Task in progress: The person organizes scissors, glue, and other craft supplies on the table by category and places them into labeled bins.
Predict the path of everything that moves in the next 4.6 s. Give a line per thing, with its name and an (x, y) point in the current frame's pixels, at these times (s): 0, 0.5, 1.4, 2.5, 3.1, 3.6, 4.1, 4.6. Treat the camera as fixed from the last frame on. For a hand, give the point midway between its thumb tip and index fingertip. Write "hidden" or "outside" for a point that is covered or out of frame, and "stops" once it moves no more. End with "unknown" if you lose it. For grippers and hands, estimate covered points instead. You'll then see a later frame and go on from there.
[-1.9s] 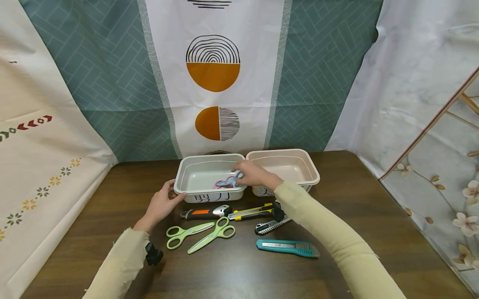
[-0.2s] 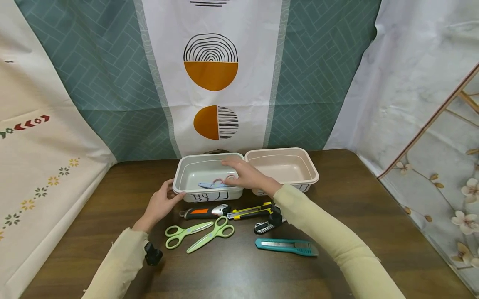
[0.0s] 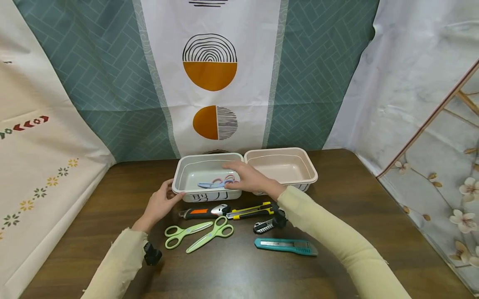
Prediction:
light green scissors: (211, 235) (211, 235) (211, 235) (211, 235) (210, 244) (211, 245) (211, 242) (214, 240)
right hand: (221, 177) (223, 192) (216, 225) (217, 232) (219, 240) (220, 242) (219, 238) (222, 235)

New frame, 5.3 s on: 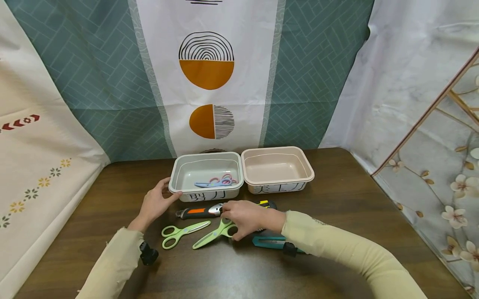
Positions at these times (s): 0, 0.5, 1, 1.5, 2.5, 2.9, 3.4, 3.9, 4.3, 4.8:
light green scissors: (217, 233) (220, 221) (225, 200) (225, 181) (221, 173) (218, 174) (200, 180) stops
right hand: (225, 230) (230, 217) (234, 197) (234, 178) (227, 170) (223, 172) (217, 172) (217, 180) (214, 188) (209, 200)

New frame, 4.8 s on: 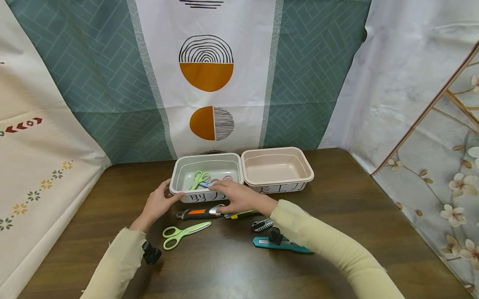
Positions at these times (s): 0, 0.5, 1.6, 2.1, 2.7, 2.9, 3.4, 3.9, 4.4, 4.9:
light green scissors: (183, 233) (183, 233) (183, 232) (184, 234) (185, 234) (187, 234) (197, 225) (203, 205) (206, 182) (206, 178)
right hand: (210, 200) (205, 209) (196, 226) (196, 230) (200, 233) (201, 233) (212, 222) (218, 200) (220, 182) (218, 177)

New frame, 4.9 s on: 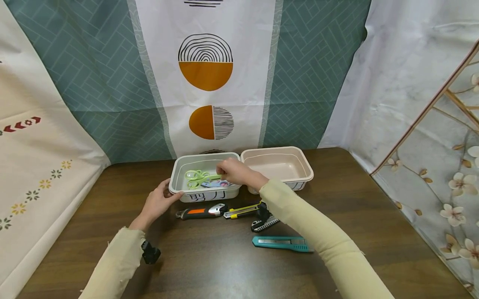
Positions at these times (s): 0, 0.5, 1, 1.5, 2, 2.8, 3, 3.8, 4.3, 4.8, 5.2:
right hand: (218, 177) (217, 176) (214, 179) (212, 178) (217, 178) (231, 193) (237, 198) (262, 217) (278, 234) (288, 245) (291, 247)

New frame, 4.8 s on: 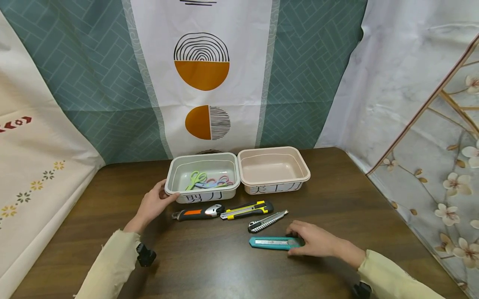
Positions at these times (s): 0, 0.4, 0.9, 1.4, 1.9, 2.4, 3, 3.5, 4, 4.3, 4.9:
teal utility knife: (280, 243) (280, 243) (280, 243) (277, 237) (287, 204) (289, 188) (288, 177) (281, 168) (279, 166) (276, 165) (273, 171)
right hand: (285, 246) (288, 248) (289, 246) (288, 237) (297, 207) (300, 190) (298, 178) (291, 170) (287, 166) (285, 165) (282, 169)

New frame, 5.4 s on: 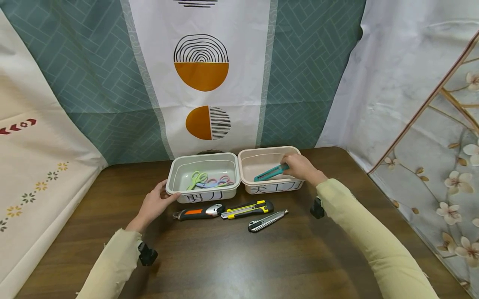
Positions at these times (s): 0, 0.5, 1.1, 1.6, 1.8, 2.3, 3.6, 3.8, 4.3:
right hand: (280, 170) (274, 166) (269, 172) (267, 187) (266, 193) (266, 205) (275, 222) (274, 224) (271, 225)

